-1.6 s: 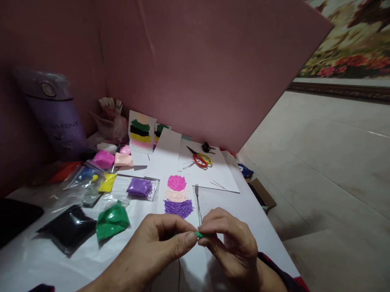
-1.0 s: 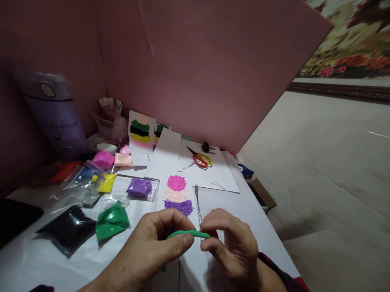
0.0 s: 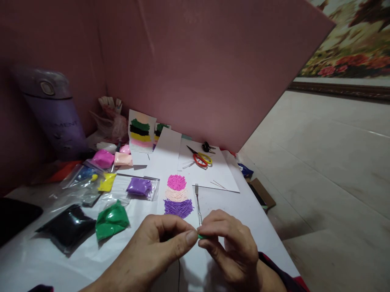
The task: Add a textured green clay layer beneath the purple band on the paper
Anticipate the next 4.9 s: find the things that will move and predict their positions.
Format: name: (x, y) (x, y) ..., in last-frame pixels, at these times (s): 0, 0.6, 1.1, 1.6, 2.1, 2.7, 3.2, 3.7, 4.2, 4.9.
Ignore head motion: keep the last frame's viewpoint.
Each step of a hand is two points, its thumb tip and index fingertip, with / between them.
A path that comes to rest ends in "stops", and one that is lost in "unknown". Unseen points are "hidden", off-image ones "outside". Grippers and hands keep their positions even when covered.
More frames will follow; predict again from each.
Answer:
green clay strand: (200, 236) (192, 233) (186, 222) (180, 216) (184, 206) (198, 200) (201, 199) (199, 197) (189, 209) (184, 217)
left hand: (201, 230)/(199, 240) (195, 232)/(189, 234) (186, 208)/(183, 214) (163, 189)/(169, 187) (161, 195)/(169, 188) (168, 208)/(181, 197) (172, 209)/(183, 210) (186, 213)/(189, 195) (182, 207)/(182, 189) (179, 208)/(176, 192)
right hand: (202, 243)/(198, 236) (214, 236)/(204, 239) (171, 262)/(166, 241) (185, 234)/(186, 234) (196, 225)/(194, 226) (213, 206)/(209, 210) (214, 204)/(210, 209) (206, 210)/(203, 216) (193, 220)/(191, 224) (184, 236)/(186, 234)

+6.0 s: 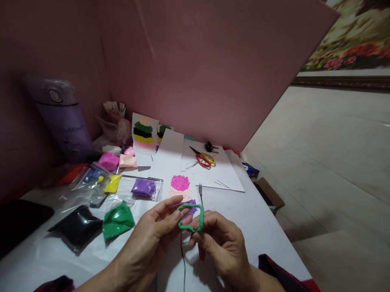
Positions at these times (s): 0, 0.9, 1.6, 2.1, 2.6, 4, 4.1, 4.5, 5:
left hand: (186, 210)/(182, 196) (188, 208)/(187, 205) (188, 212)/(185, 206) (190, 214)/(185, 205) (189, 211)/(192, 205) (191, 212)/(184, 203) (191, 214)/(183, 203) (189, 205)/(188, 214) (193, 212)/(192, 212)
right hand: (195, 231)/(193, 232) (198, 233)/(198, 233) (199, 232)/(198, 234) (193, 235)/(190, 239) (206, 208)/(190, 225) (206, 206)/(203, 205) (207, 207)/(205, 204) (205, 208)/(203, 204) (205, 204)/(203, 205)

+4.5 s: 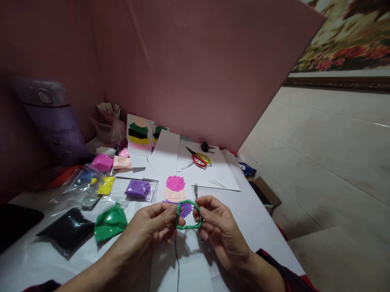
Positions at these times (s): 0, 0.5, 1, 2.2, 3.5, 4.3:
green clay strand: (189, 215) (190, 220) (190, 222) (187, 228) stops
left hand: (182, 205)/(181, 214) (186, 212)/(186, 212) (185, 212)/(181, 222) (189, 218)/(181, 226) (188, 217)/(180, 231) (188, 214)/(187, 229)
right hand: (198, 207)/(197, 204) (198, 204)/(197, 205) (198, 206)/(195, 206) (191, 214)/(186, 213) (188, 219)/(185, 217) (192, 210)/(190, 216)

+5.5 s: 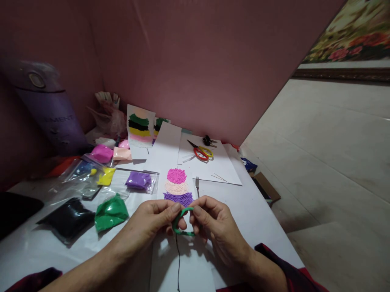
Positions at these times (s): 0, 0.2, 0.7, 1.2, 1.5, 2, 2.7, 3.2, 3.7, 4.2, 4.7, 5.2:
green clay strand: (185, 221) (186, 222) (189, 220) (190, 218) (189, 218) (191, 217) (196, 213) (193, 215) (194, 215) (192, 212) (193, 212) (190, 210)
left hand: (187, 205)/(184, 223) (191, 212)/(187, 218) (189, 209)/(192, 208) (188, 212)/(186, 203) (187, 208)/(185, 200) (188, 222)/(183, 201) (188, 211)/(185, 201) (189, 218)/(185, 204) (189, 220)/(187, 206) (188, 212)/(187, 203) (186, 210)/(187, 201) (185, 206)/(183, 197)
right hand: (191, 205)/(189, 212) (191, 206)/(189, 214) (198, 196)/(194, 208) (198, 199)/(194, 201) (196, 200)/(194, 203) (200, 198)/(197, 201) (207, 195)/(202, 196) (204, 198)/(200, 202) (205, 198)/(201, 200) (205, 197)/(201, 200) (205, 195)/(200, 200) (200, 197)/(199, 204)

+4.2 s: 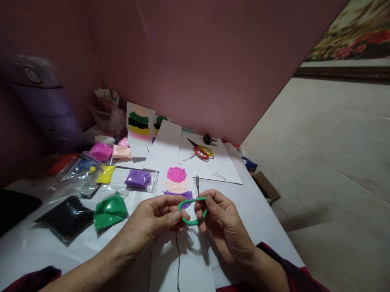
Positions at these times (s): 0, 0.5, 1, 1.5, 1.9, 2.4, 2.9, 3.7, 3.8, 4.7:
green clay strand: (193, 211) (193, 211) (190, 209) (189, 212) (189, 215) (189, 216) (187, 220) (187, 219) (186, 217) (187, 224)
left hand: (188, 211)/(188, 202) (187, 209)/(187, 200) (185, 205)/(184, 196) (184, 201)/(182, 201) (184, 201)/(184, 200) (187, 205)/(184, 202) (189, 210)/(184, 218) (186, 202)/(186, 221) (185, 198)/(188, 221) (185, 196)/(189, 213)
right hand: (205, 196)/(202, 199) (206, 194)/(200, 199) (201, 196)/(199, 203) (200, 193)/(199, 205) (199, 194)/(199, 208) (199, 194)/(197, 210) (196, 198)/(196, 213) (197, 197)/(196, 213) (197, 196)/(196, 212) (195, 201)/(191, 205)

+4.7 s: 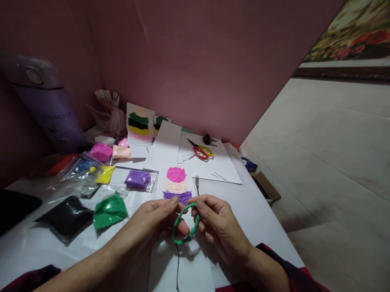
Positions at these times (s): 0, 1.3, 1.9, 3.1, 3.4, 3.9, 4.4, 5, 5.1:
green clay strand: (186, 223) (177, 210) (180, 208) (181, 212) (182, 212) stops
left hand: (184, 195)/(189, 213) (174, 191)/(184, 196) (176, 191)/(184, 200) (177, 193)/(185, 202) (177, 194)/(185, 204) (178, 195)/(186, 205) (179, 194)/(188, 207) (177, 193)/(185, 205) (176, 193)/(184, 204)
right hand: (194, 200)/(190, 205) (182, 215)/(183, 214) (186, 211)/(192, 216) (186, 209)/(184, 216) (188, 205)/(189, 216) (190, 204)/(190, 218) (191, 202)/(187, 221) (191, 208)/(192, 209) (192, 203)/(190, 207)

